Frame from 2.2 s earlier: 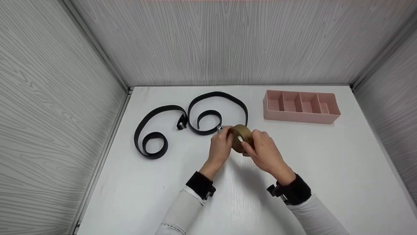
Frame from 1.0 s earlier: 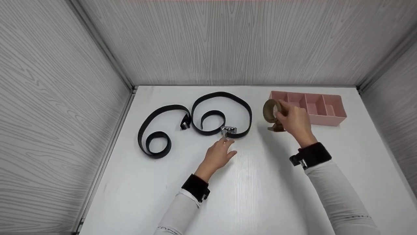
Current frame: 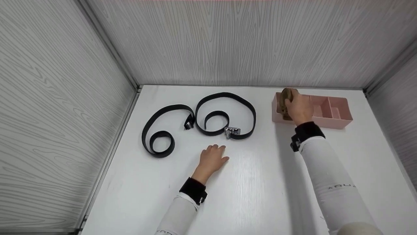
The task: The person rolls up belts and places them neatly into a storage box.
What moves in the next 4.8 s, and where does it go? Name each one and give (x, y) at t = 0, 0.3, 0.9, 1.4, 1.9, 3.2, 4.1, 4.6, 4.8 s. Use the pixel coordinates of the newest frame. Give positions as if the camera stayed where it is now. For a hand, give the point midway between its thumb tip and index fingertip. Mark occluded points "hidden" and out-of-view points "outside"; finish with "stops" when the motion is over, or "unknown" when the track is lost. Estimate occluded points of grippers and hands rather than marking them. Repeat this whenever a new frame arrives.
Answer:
olive-brown belt: (285, 104) (282, 109) (283, 107) (281, 112) (282, 112) (277, 107) stops
black belt with silver buckle: (223, 114) (223, 114) (223, 114) (223, 114) (223, 114) (223, 114) (226, 116) (239, 112) (245, 116)
pink divided storage box: (313, 110) (313, 113) (312, 115) (312, 115) (310, 115) (305, 114) stops
left hand: (224, 149) (224, 149) (224, 149) (224, 149) (224, 150) (237, 140) (220, 135) (217, 135) (220, 142)
right hand: (286, 92) (282, 102) (283, 94) (280, 103) (283, 106) (281, 115) (250, 150) (278, 163) (292, 164)

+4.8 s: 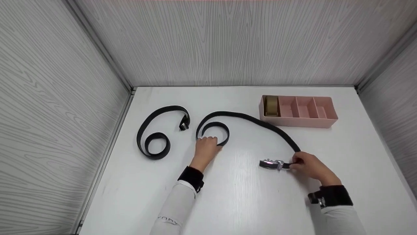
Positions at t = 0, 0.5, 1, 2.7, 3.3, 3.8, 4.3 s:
black belt with silver buckle: (240, 116) (252, 124) (255, 132) (255, 125) (266, 125) stops
left hand: (215, 142) (211, 153) (193, 156) (210, 157) (232, 162) (227, 148) (225, 151)
right hand: (288, 162) (310, 158) (323, 153) (321, 146) (240, 152) (238, 155) (242, 157)

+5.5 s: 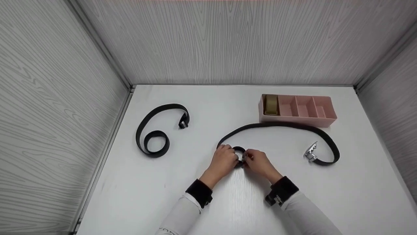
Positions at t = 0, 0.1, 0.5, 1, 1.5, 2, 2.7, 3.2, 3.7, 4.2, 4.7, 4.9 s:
black belt with silver buckle: (261, 125) (261, 125) (261, 125) (260, 124) (249, 135) (248, 136) (258, 128) (257, 128) (257, 127) (257, 126) (255, 130) (255, 131)
left hand: (234, 157) (234, 157) (232, 162) (230, 164) (228, 165) (226, 164) (231, 158) (228, 158) (228, 156) (223, 143) stops
right hand: (241, 155) (241, 154) (239, 154) (235, 130) (244, 132) (246, 130) (237, 146) (236, 156) stops

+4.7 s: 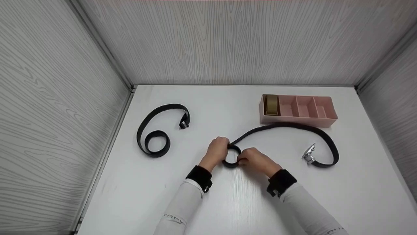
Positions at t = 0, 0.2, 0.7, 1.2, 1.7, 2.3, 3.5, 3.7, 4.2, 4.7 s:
black belt with silver buckle: (255, 130) (255, 131) (255, 131) (254, 132) (253, 135) (252, 137) (251, 140) (251, 142) (258, 138) (262, 140)
left hand: (223, 145) (223, 146) (225, 147) (225, 147) (226, 149) (232, 148) stops
right hand: (236, 161) (235, 158) (238, 150) (236, 146) (241, 150) (239, 150) (242, 152) (240, 151) (242, 144) (239, 147)

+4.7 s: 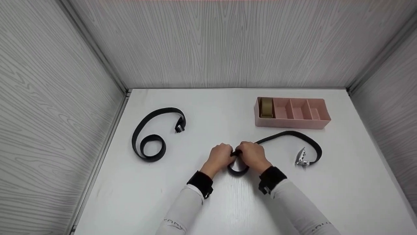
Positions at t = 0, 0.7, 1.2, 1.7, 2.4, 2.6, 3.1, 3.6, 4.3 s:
black belt with silver buckle: (258, 142) (262, 141) (254, 137) (246, 135) (242, 133) (242, 133) (241, 133) (240, 136) (241, 143)
left hand: (229, 154) (228, 154) (228, 151) (221, 150) (216, 149) (215, 150) (219, 152) (221, 151) (224, 153)
right hand: (235, 150) (240, 148) (236, 144) (290, 147) (304, 158) (306, 156) (248, 150) (239, 154) (239, 155)

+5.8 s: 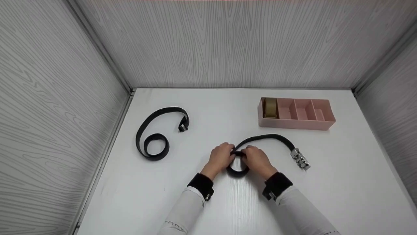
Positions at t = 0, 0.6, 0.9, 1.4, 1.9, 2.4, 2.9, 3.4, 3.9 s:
black belt with silver buckle: (240, 151) (240, 153) (239, 154) (241, 155) (240, 157) (242, 159) stops
right hand: (241, 154) (244, 156) (239, 152) (244, 154) (240, 146) (238, 146) (240, 146) (239, 144) (261, 145)

